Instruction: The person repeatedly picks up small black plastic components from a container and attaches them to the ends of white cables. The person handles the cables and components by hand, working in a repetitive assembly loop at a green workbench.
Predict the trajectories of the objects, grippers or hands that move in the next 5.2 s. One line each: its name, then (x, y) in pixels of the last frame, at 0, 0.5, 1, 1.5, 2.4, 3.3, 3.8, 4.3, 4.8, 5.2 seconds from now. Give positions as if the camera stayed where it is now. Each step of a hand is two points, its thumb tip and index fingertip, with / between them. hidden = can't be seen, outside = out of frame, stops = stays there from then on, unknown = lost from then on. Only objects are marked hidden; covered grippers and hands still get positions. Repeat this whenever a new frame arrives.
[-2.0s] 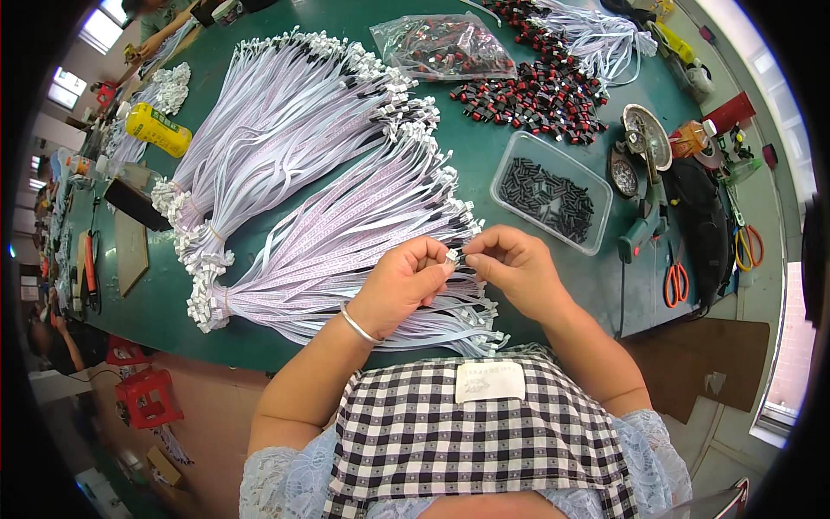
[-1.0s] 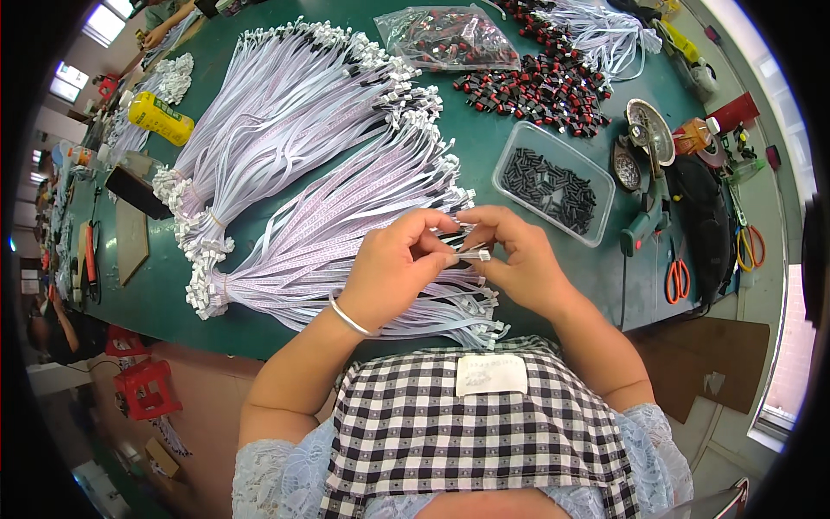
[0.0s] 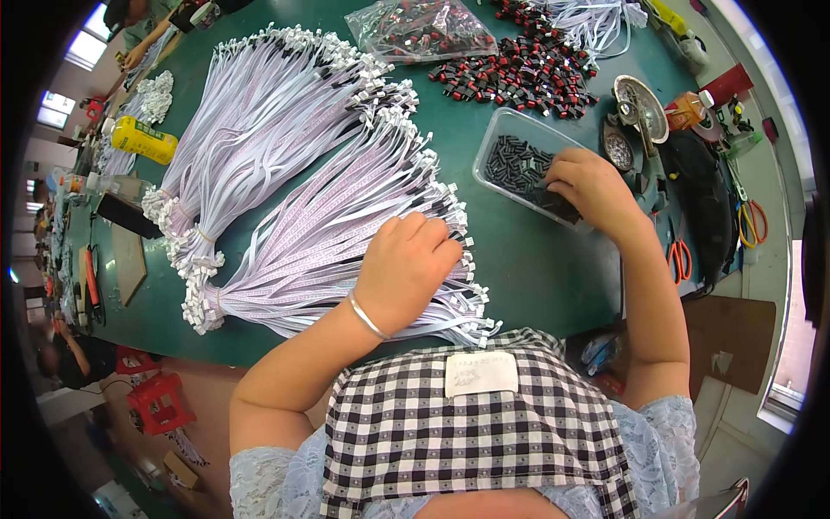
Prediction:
white ribbon cable with connector: hidden hidden (463, 254) (445, 253) (446, 249) (449, 250) (447, 255) (462, 249) hidden hidden
small black sleeve: hidden hidden hidden (485, 258) (462, 254) (458, 252) (457, 258) (452, 258) hidden hidden
left hand: (442, 259)/(449, 252) (449, 261)/(456, 252) (452, 261)/(455, 249) (444, 267)/(444, 264) (442, 261)/(442, 253) (443, 262)/(444, 255) (435, 273)/(440, 250) (434, 264)/(435, 237) (432, 234)/(434, 228) (429, 285)/(437, 276)
right hand: (554, 184)/(553, 177) (523, 260)/(521, 251) (519, 276)/(515, 267) (492, 259)/(484, 250) (466, 260)/(468, 251) (464, 253)/(464, 247) (459, 259)/(460, 252) (454, 256)/(449, 246) (565, 200)/(560, 181) (550, 187)/(550, 181)

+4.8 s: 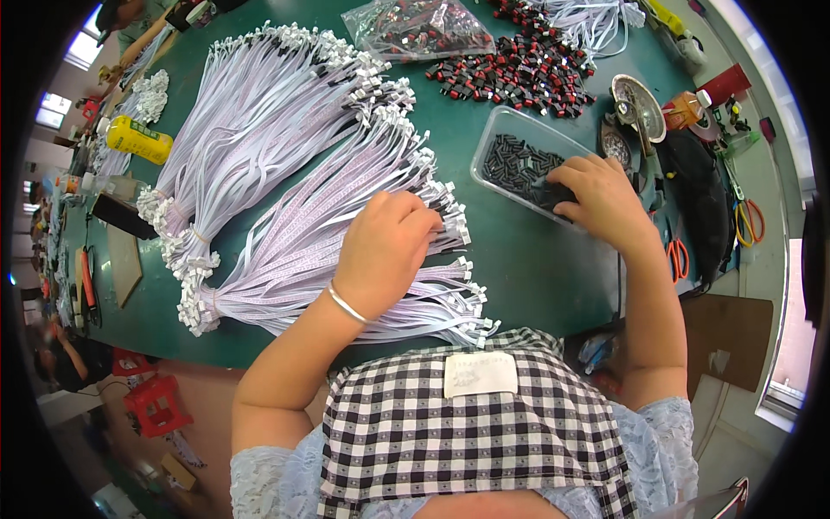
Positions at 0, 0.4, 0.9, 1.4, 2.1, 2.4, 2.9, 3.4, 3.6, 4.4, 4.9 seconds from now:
white ribbon cable with connector: hidden hidden hidden (471, 265) (451, 259) (454, 257) (454, 258) (458, 263) (455, 266) hidden hidden
small black sleeve: hidden hidden hidden hidden (470, 254) (470, 254) (466, 260) (463, 267) (456, 274) hidden hidden
left hand: (430, 235)/(433, 229) (427, 287)/(436, 277) (447, 276)/(456, 266) (460, 273)/(461, 265) (447, 271)/(446, 267) (448, 268)/(449, 268) (448, 268)/(449, 268) (445, 273)/(448, 259) (433, 283)/(437, 260) (434, 241)/(438, 236) (438, 278)/(443, 271)
right hand: (564, 200)/(559, 181) (549, 187)/(550, 181) (545, 240)/(523, 223) (517, 270)/(519, 267) (477, 254)/(474, 249) (476, 254)/(476, 249) (470, 261)/(475, 255) (469, 262)/(469, 257) (461, 275)/(460, 268) (565, 197)/(561, 182) (564, 181)/(551, 174)

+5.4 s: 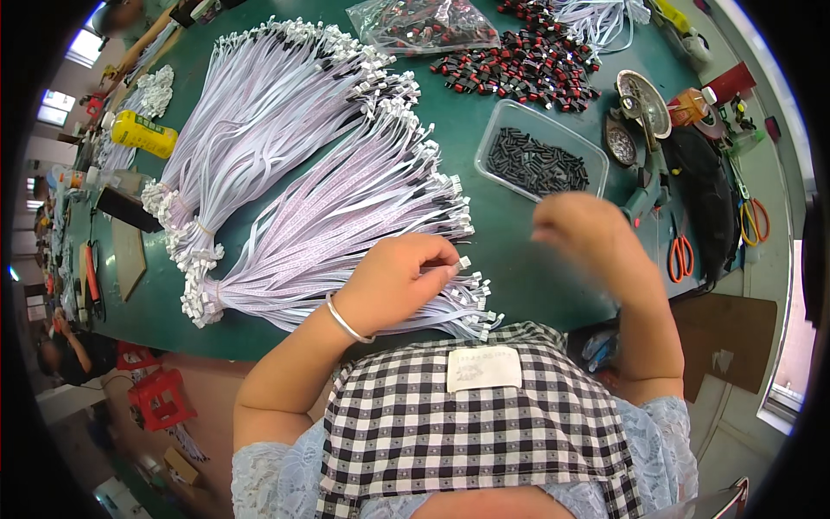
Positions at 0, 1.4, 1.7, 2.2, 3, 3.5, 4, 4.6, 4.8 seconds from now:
white ribbon cable with connector: (462, 263) (450, 247) (450, 245) (450, 251) hidden hidden hidden hidden hidden
white ribbon cable with connector: hidden hidden hidden hidden hidden hidden (466, 260) (446, 247) (443, 246)
small black sleeve: hidden hidden hidden hidden hidden hidden hidden (483, 255) (466, 254)
left hand: (450, 275)/(453, 261) (443, 261)/(444, 259) (441, 260)/(443, 257) (437, 266)/(443, 254) (416, 231)/(421, 225) (437, 264)/(440, 258) (447, 266)/(454, 255) (437, 258)/(439, 252) (435, 257)/(441, 256)
right hand: (542, 234)/(544, 220) (470, 256)/(470, 249) (467, 259)/(469, 251) (463, 265)/(460, 248) (531, 186)/(525, 157) (553, 187)/(555, 180) (544, 234)/(551, 231) (494, 263)/(490, 250) (471, 255)/(469, 248)

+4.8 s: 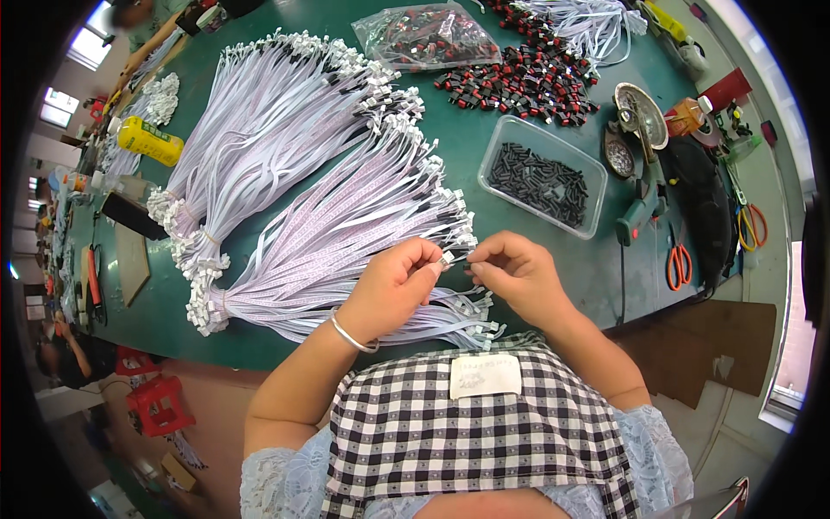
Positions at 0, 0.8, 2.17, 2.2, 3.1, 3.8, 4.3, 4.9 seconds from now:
white ribbon cable with connector: hidden hidden hidden hidden hidden (467, 265) (456, 263) (451, 257)
left hand: (438, 269)/(444, 268) (441, 269)/(445, 267) (430, 282)/(433, 242) (430, 278)/(431, 237) (441, 264)/(441, 258) (446, 274)/(449, 264) stops
right hand: (473, 267)/(471, 260) (467, 270)/(468, 263) (462, 266)/(460, 257) (463, 265)/(461, 255) (559, 208)/(559, 193) (563, 187)/(559, 182) (544, 187)/(542, 182) (542, 218)/(538, 208)

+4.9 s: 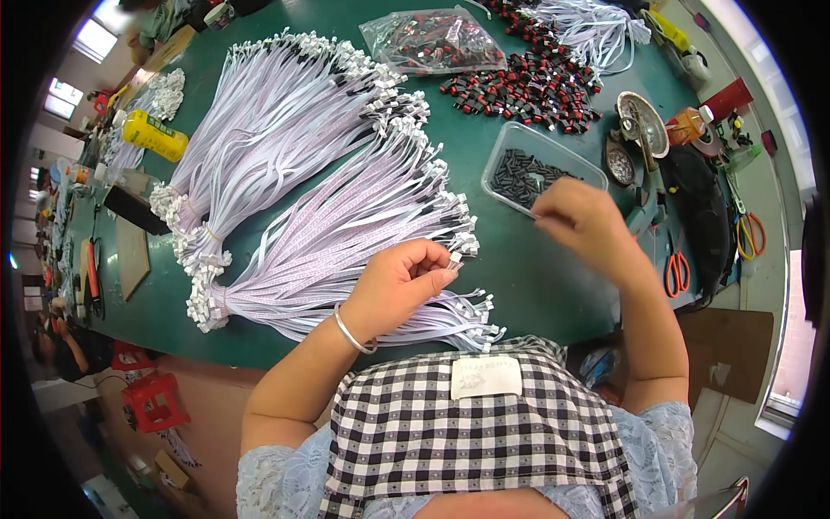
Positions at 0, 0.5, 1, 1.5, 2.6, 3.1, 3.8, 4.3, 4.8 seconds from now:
white ribbon cable with connector: (454, 259) (451, 260) (449, 260) (450, 259) (448, 258) (449, 259) (455, 272) (458, 280) hidden
small black sleeve: hidden hidden (466, 260) (461, 259) (460, 262) (457, 266) (455, 281) hidden hidden
left hand: (450, 279)/(449, 270) (447, 277)/(447, 268) (447, 277)/(446, 269) (447, 276)/(446, 268) (446, 275)/(446, 266) (447, 272)/(445, 267) (442, 288)/(440, 272) (428, 288)/(426, 260) (442, 274)/(444, 268)
right hand: (544, 223)/(541, 213) (519, 270)/(520, 257) (476, 260)/(474, 253) (470, 260)/(470, 250) (467, 263)/(465, 258) (466, 266)/(463, 261) (459, 281)/(458, 276) (452, 288)/(449, 279) (553, 204)/(554, 193)

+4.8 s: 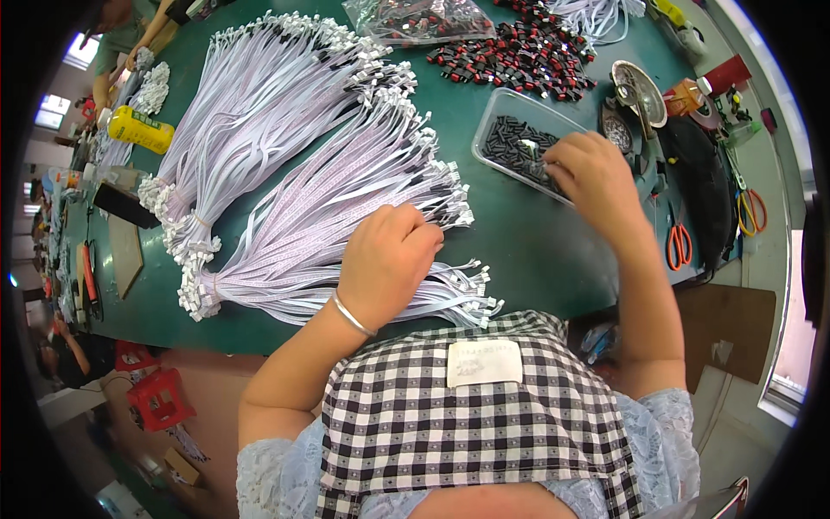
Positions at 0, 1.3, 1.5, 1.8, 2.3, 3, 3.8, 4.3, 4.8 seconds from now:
white ribbon cable with connector: hidden (458, 260) (444, 247) (441, 244) (438, 238) (440, 239) (435, 244) stops
left hand: (435, 248)/(437, 241) (460, 263)/(463, 262) (444, 263)/(450, 270) (440, 254)/(450, 262) (435, 249)/(443, 252) (443, 250)/(450, 248) (441, 259)/(442, 257) stops
right hand: (550, 172)/(551, 160) (458, 248)/(447, 239) (473, 229)/(467, 219) (472, 249)/(464, 237) (465, 263)/(448, 240) (468, 241)/(465, 230) (459, 244)/(458, 238) stops

